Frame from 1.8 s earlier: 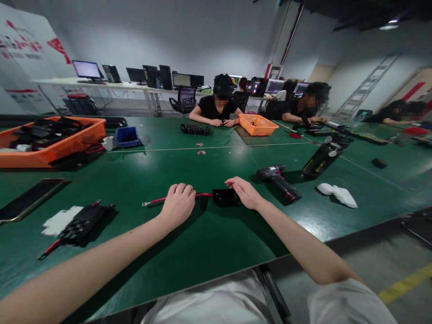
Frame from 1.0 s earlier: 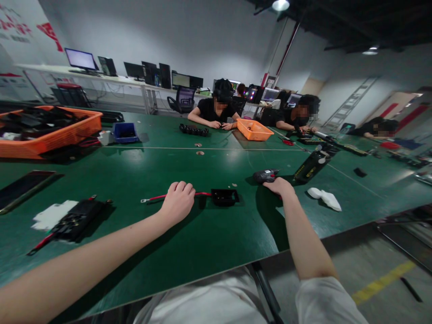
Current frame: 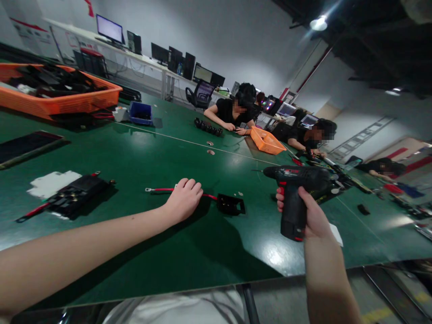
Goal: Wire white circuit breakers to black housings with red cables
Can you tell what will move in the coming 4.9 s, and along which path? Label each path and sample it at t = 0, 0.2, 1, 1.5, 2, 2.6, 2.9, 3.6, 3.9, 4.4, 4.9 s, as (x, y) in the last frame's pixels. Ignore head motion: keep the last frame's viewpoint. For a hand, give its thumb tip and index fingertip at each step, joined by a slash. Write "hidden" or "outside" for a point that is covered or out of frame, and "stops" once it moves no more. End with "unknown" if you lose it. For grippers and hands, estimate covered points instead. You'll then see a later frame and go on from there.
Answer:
black and red cordless drill: (295, 192) (305, 207) (281, 208) (279, 209) stops
right hand: (294, 185)/(280, 190) (304, 197)/(286, 205) (280, 199)/(262, 201) (274, 201)/(260, 208) (272, 199)/(261, 207) (272, 201)/(259, 208) stops

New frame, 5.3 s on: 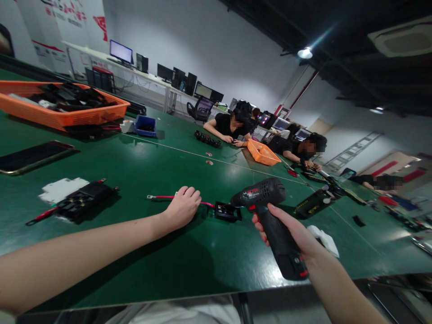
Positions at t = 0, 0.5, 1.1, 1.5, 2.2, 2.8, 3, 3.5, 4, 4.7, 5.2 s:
black and red cordless drill: (269, 213) (269, 213) (272, 213) (282, 208) (267, 207) (270, 213) stops
left hand: (196, 203)/(196, 203) (196, 203)/(196, 203) (197, 204)/(196, 202) (198, 204)/(196, 202) (199, 203)/(198, 202) (199, 204)/(198, 203) (199, 203)/(199, 202) (198, 204)/(199, 203) (205, 211)/(209, 209) (207, 275)/(197, 270) (206, 271)/(192, 265)
right hand: (263, 205)/(254, 216) (264, 204)/(254, 215) (265, 205)/(255, 217) (279, 200)/(264, 208) (258, 207)/(266, 211) (208, 239)/(216, 241) (153, 301)/(172, 285) (163, 266)/(178, 264) (163, 269)/(176, 266) outside outside

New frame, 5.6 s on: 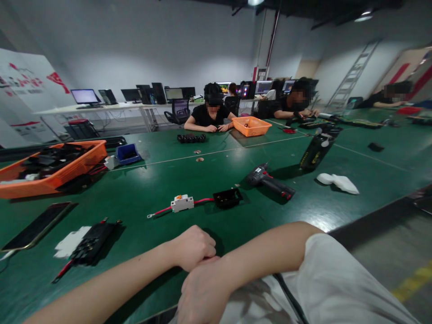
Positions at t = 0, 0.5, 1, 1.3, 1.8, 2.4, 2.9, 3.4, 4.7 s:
right hand: outside outside outside outside outside outside outside outside (197, 254)/(202, 247)

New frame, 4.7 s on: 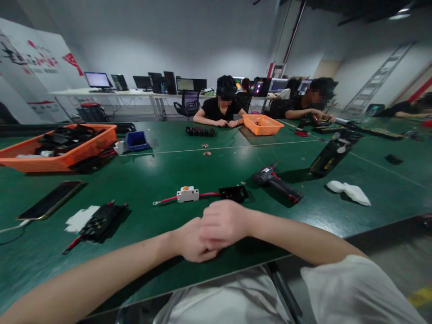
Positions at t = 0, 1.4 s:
right hand: (202, 246)/(207, 240) (247, 179)/(246, 182)

